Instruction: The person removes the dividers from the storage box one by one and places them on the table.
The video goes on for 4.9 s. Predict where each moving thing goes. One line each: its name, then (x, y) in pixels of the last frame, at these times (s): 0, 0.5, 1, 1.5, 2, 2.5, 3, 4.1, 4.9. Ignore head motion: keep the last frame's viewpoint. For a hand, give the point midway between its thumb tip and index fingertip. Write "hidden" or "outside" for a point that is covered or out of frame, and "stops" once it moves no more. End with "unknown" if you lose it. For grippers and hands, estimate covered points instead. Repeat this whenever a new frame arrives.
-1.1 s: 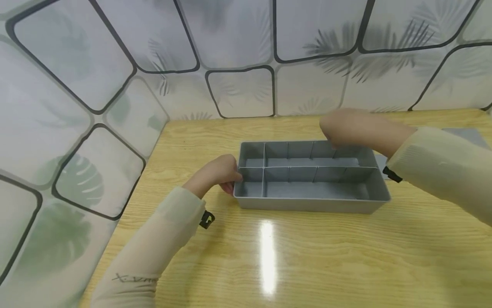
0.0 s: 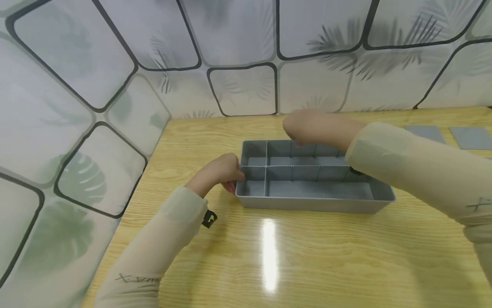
left hand: (239, 180) (238, 180) (238, 180) (239, 180) (239, 180) (242, 179) (244, 165) stops
right hand: (299, 143) (284, 143) (271, 157) (268, 162) (268, 161) (267, 162) (268, 162) (269, 154) (271, 136)

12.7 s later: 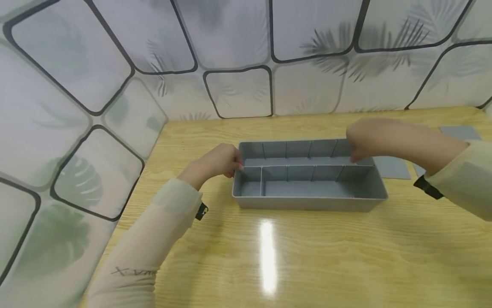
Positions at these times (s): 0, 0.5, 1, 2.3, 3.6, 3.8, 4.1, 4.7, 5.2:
small gray plastic divider: (261, 181) (261, 181) (261, 181) (260, 192) (260, 189) (261, 188) (261, 185) (259, 178) (278, 167)
right hand: (356, 159) (321, 161) (286, 168) (265, 186) (261, 179) (261, 176) (261, 172) (264, 162) (286, 149)

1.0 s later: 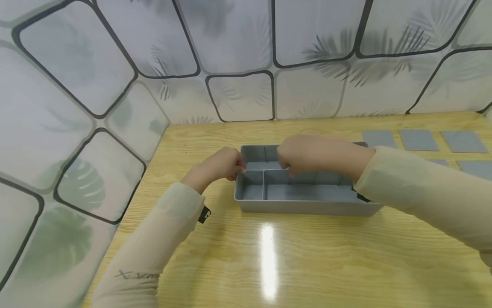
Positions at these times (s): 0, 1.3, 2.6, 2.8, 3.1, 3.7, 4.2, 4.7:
small gray plastic divider: (264, 185) (262, 195) (263, 193) (263, 192) (264, 189) (261, 182) (280, 171) hidden
right hand: (289, 172) (267, 190) (264, 183) (263, 180) (263, 176) (267, 166) (288, 154) unknown

